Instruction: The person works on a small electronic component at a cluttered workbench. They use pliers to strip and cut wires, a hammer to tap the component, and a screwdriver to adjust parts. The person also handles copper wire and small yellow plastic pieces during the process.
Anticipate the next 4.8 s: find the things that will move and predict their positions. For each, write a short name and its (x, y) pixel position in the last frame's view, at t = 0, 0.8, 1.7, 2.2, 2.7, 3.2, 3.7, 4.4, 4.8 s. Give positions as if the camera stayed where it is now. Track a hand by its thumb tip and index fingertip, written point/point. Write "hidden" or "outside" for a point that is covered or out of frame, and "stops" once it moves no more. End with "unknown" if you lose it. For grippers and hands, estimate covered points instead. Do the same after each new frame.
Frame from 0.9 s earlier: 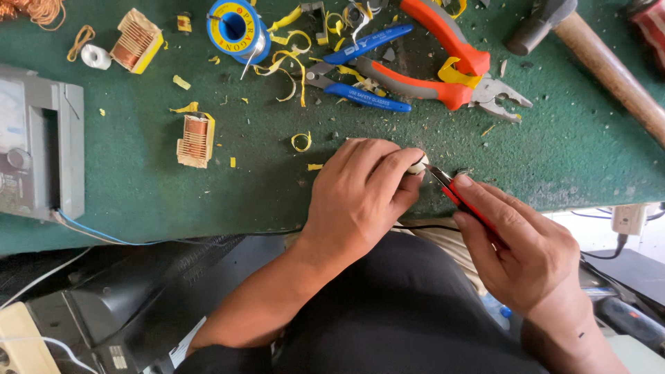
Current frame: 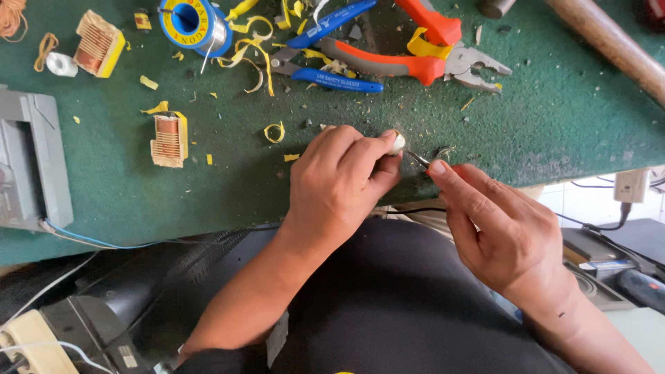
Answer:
red utility knife: (434, 171) (429, 186) (420, 177) (440, 174) (481, 161) (481, 164) (524, 162) (578, 153) (630, 143)
small white and black coil bobbin: (395, 142) (396, 141) (397, 139) (394, 141) (399, 148) (424, 183) (432, 185) (411, 183) (377, 169)
curled strip of whitish tape: hidden hidden hidden hidden hidden hidden (440, 175) (452, 166) (534, 174)
left hand: (392, 139)/(388, 145) (389, 142)/(390, 137) (390, 138)/(384, 147) (395, 137)/(388, 152) (401, 147)/(392, 156) (427, 189)/(423, 190) (437, 218)/(432, 181) (411, 205)/(405, 169) (378, 190)/(383, 156)
right hand: (455, 194)/(440, 169) (437, 208)/(425, 168) (426, 198)/(421, 157) (438, 192)/(426, 144) (451, 176)/(487, 115) (441, 166)/(478, 130) (468, 173)/(503, 144) (508, 160)/(565, 134) (545, 154)/(622, 114)

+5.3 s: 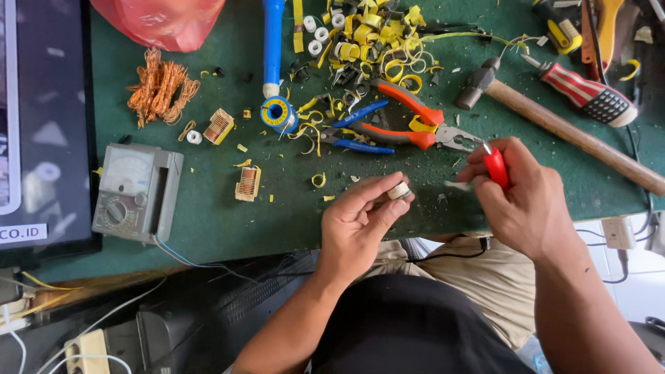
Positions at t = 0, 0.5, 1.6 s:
red utility knife: (497, 168) (468, 217) (459, 224)
small white and black coil bobbin: (398, 190) (406, 198) (410, 199)
curled strip of whitish tape: (457, 186) (423, 201) (423, 201)
left hand: (402, 209)/(398, 179) (417, 216)/(402, 189) (416, 205)/(411, 189)
right hand: (490, 184)/(475, 168) (457, 225)/(450, 194) (447, 229)/(440, 204)

